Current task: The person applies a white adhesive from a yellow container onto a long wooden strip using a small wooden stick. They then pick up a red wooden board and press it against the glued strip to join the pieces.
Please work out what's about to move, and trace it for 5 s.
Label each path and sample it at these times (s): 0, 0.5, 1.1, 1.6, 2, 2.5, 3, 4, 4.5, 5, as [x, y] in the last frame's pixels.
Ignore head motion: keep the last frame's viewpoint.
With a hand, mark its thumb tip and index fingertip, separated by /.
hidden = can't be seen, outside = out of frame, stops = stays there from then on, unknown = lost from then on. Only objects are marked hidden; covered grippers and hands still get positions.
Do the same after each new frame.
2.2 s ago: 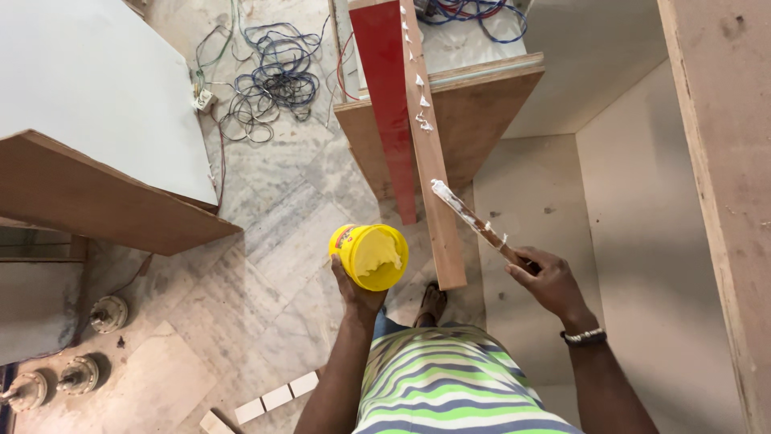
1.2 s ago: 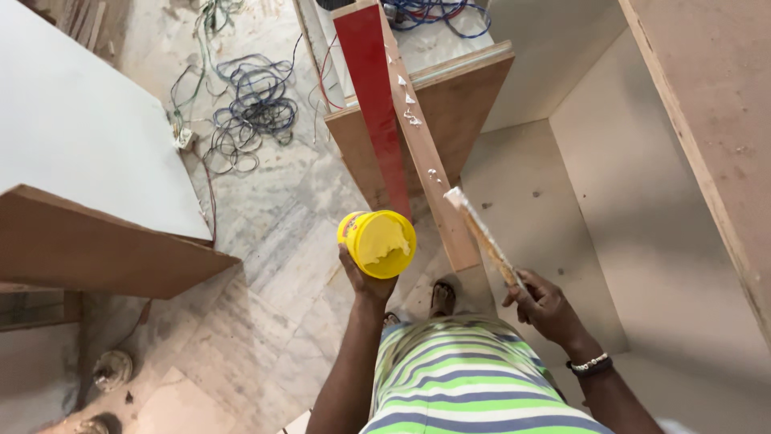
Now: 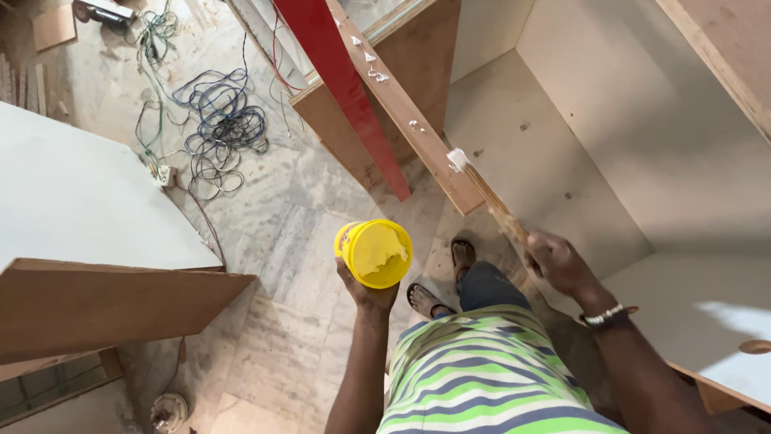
yellow adhesive container: [375, 252] [382, 249] [382, 245] [373, 231] [373, 230] [378, 231] [380, 231] stops
small wooden glue stick: [494, 207] [455, 120] [447, 132] [453, 133] [456, 140] [471, 157] [477, 167] [480, 183] [486, 176] [488, 170]
left hand: [334, 256]/[364, 230] [343, 268]/[360, 233] [344, 267]/[360, 231] [336, 250]/[355, 217] [334, 250]/[356, 215] [338, 248]/[361, 215] [341, 247]/[364, 216] stops
right hand: [529, 235]/[527, 255] [489, 145]/[483, 120] [489, 155]/[481, 132] [495, 164]/[490, 140] [499, 170]/[493, 149] [515, 175]/[504, 177] [522, 180]/[512, 184] [526, 189]/[529, 206] [528, 195]/[531, 205] [526, 198]/[514, 191]

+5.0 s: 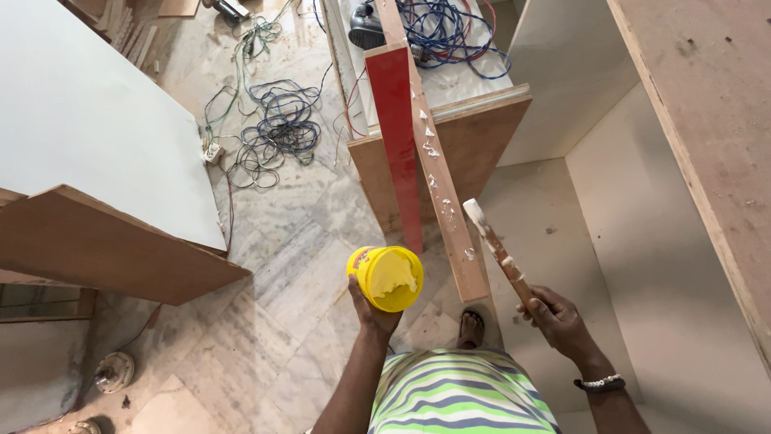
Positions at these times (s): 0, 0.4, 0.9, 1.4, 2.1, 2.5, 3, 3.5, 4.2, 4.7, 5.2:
yellow adhesive container: [388, 277] [387, 280] [387, 279] [388, 283] [388, 282] [385, 281] [382, 280] [366, 286] [367, 284] stops
small wooden glue stick: [505, 260] [506, 254] [495, 266] [495, 270] [495, 283] [499, 288] [511, 276] [474, 221] [471, 228] [479, 230] [478, 228]
left hand: [348, 275]/[378, 256] [347, 277]/[377, 258] [347, 276]/[377, 257] [349, 279]/[380, 260] [347, 279]/[378, 261] [345, 277]/[376, 259] [340, 278]/[373, 258] [325, 289]/[353, 266] [326, 289]/[356, 264] stops
right hand: [530, 301]/[520, 289] [531, 294]/[519, 287] [519, 301]/[515, 296] [515, 309]/[514, 294] [525, 317]/[527, 303] [536, 327]/[531, 314] [542, 297]/[531, 298] [491, 247]/[492, 236] [492, 249]/[486, 250] [491, 249]/[490, 256] [494, 252]/[493, 255]

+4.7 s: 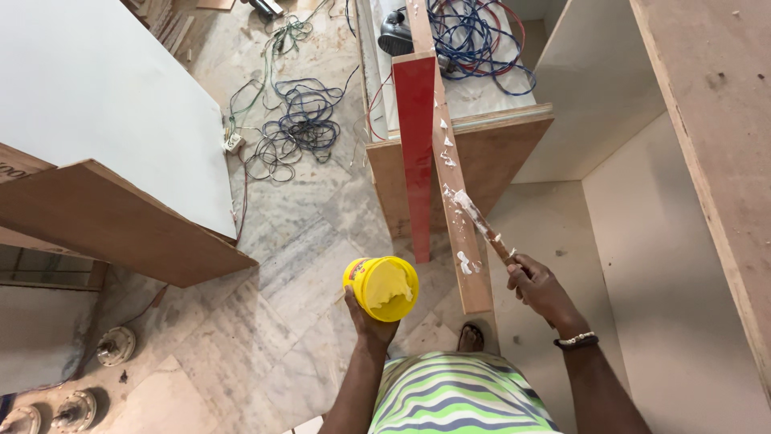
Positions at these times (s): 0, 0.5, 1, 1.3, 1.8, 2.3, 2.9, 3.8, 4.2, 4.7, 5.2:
yellow adhesive container: [383, 287] [386, 287] [384, 284] [389, 284] [377, 287] [373, 284] [381, 277] [371, 275] [367, 278] stops
small wooden glue stick: [499, 246] [497, 244] [509, 260] [492, 231] [491, 208] [475, 246] [434, 280] [425, 310] [423, 296] stops
left hand: [343, 287]/[373, 267] [345, 285]/[376, 266] [343, 283]/[374, 263] [349, 282]/[381, 264] [339, 287]/[369, 266] [333, 289]/[364, 265] [350, 278]/[370, 257] [334, 278]/[358, 254] [327, 281]/[356, 254] [322, 283]/[354, 255] [321, 284]/[353, 256]
right hand: [509, 265]/[507, 273] [511, 268]/[510, 272] [532, 287]/[531, 298] [513, 264]/[509, 242] [507, 239]/[507, 214] [510, 275]/[501, 257] [452, 293]/[445, 278] [454, 323]/[441, 311] [463, 320]/[452, 307] [467, 329]/[459, 305] [470, 320]/[458, 308]

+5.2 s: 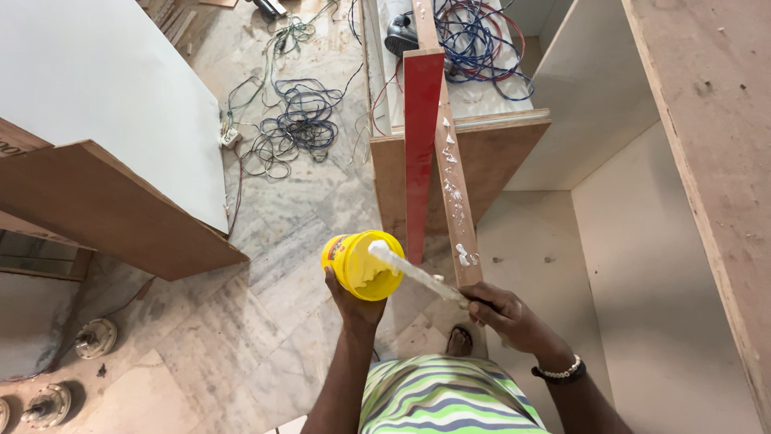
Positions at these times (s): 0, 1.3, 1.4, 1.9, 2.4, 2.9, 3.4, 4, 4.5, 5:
yellow adhesive container: [365, 264] [381, 270] [383, 270] [392, 273] [390, 273] [385, 275] [383, 273] [383, 272] [384, 269] [385, 265]
small wooden glue stick: [428, 280] [517, 258] [513, 260] [505, 261] [511, 262] [510, 251] [510, 252] [521, 274] [513, 280] [513, 285]
left hand: [322, 269]/[354, 242] [339, 270]/[371, 250] [341, 270]/[373, 249] [352, 269]/[385, 251] [351, 269]/[382, 251] [346, 269]/[378, 253] [343, 270]/[374, 252] [342, 270]/[374, 252] [344, 267]/[376, 249] [346, 262]/[378, 244]
right hand: [470, 307]/[458, 296] [534, 276]/[513, 277] [530, 277]/[514, 283] [520, 290]/[515, 278] [530, 290]/[533, 266] [524, 277]/[527, 252] [525, 276]/[526, 253] [534, 293]/[535, 269] [533, 303]/[532, 280] [532, 308]/[528, 285]

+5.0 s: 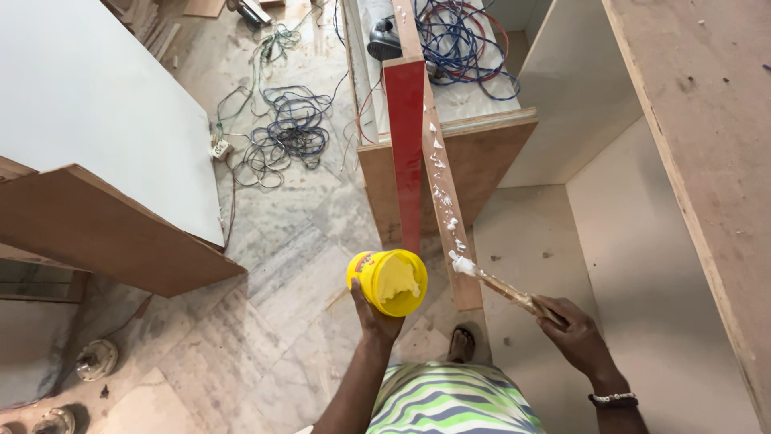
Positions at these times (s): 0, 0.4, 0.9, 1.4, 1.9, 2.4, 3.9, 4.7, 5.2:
yellow adhesive container: [389, 281] [388, 282] [391, 283] [392, 286] [391, 282] [390, 284] [363, 288] [357, 276] [309, 271]
small wooden glue stick: [518, 298] [521, 300] [523, 305] [518, 321] [519, 320] [518, 323] [468, 186] [369, 273] [313, 253]
left hand: [349, 279]/[381, 260] [350, 280]/[381, 262] [353, 280]/[384, 263] [354, 283]/[385, 266] [352, 279]/[383, 262] [352, 281]/[383, 263] [323, 295]/[352, 271] [319, 269]/[355, 255] [268, 270]/[305, 250]
right hand: [538, 321]/[534, 297] [543, 325]/[541, 302] [546, 327]/[540, 322] [547, 339]/[541, 342] [549, 338]/[540, 332] [547, 342]/[536, 336] [479, 209]/[482, 189] [390, 296]/[376, 259] [355, 245]/[351, 220]

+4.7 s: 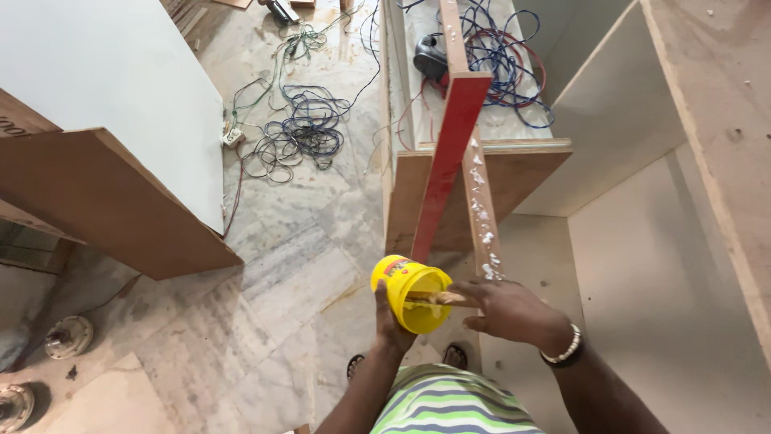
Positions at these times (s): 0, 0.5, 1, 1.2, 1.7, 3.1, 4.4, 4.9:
yellow adhesive container: [412, 293] [356, 279] [364, 267] [398, 263] [524, 244] hidden outside outside
small wooden glue stick: [443, 298] [397, 271] [431, 274] [476, 282] [605, 255] hidden hidden hidden
left hand: [375, 281]/[411, 270] [322, 275]/[362, 258] [343, 256]/[392, 248] [368, 247]/[426, 253] [459, 241]/[513, 279] [482, 274]/[498, 290] [472, 289]/[486, 304] [481, 298]/[487, 313]
right hand: [466, 326]/[451, 283] [447, 270]/[449, 243] [383, 318]/[408, 241] [412, 311]/[445, 240] [524, 299]/[576, 222] unknown

